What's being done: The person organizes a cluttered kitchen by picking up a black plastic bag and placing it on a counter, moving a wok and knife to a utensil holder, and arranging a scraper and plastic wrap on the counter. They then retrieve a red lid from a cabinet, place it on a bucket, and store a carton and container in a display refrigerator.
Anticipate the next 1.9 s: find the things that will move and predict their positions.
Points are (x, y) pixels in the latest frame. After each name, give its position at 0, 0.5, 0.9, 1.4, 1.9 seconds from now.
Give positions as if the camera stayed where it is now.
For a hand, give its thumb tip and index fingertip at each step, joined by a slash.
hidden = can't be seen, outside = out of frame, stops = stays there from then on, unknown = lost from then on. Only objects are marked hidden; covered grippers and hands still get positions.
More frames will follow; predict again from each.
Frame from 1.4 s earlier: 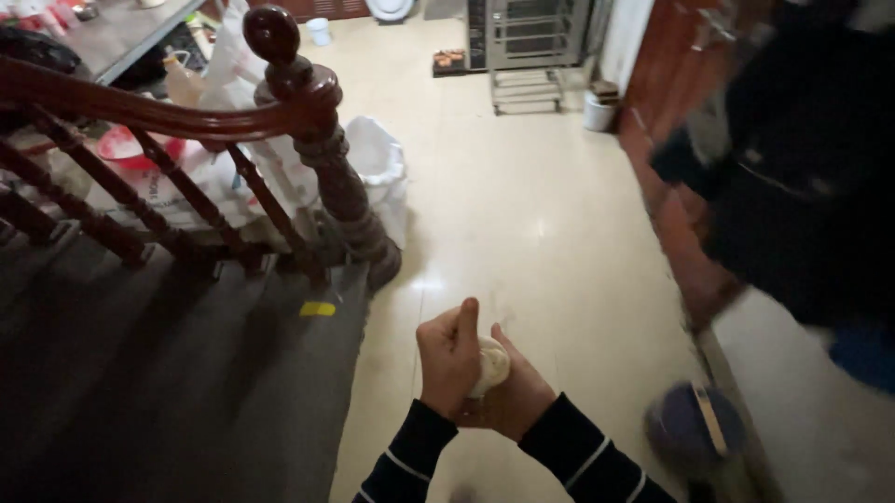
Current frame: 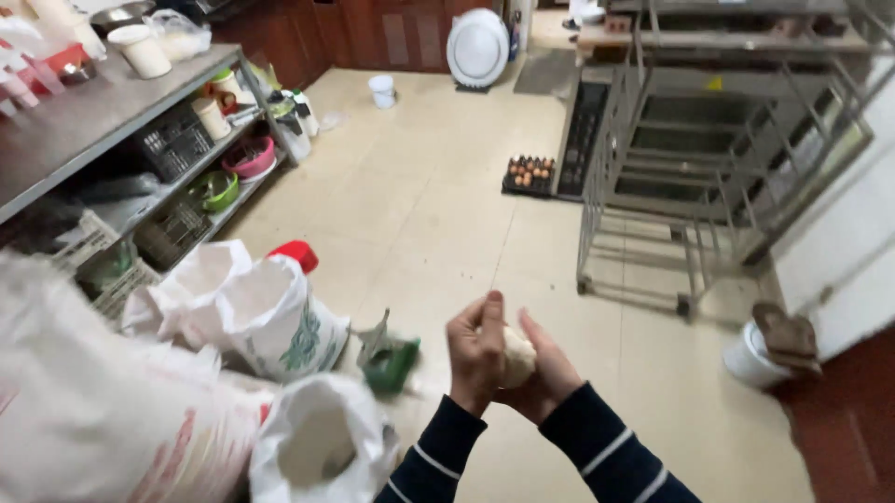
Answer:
ball of white dough: (515, 356) (513, 138) (417, 84) (365, 42) (281, 30)
left hand: (498, 298)/(497, 326) (497, 99)/(500, 125) (403, 58)/(408, 59) (347, 15)/(351, 31) (271, 0)/(264, 7)
right hand: (515, 307)/(483, 328) (511, 130)/(509, 142) (412, 64)/(407, 79) (364, 32)/(347, 51) (272, 41)/(277, 42)

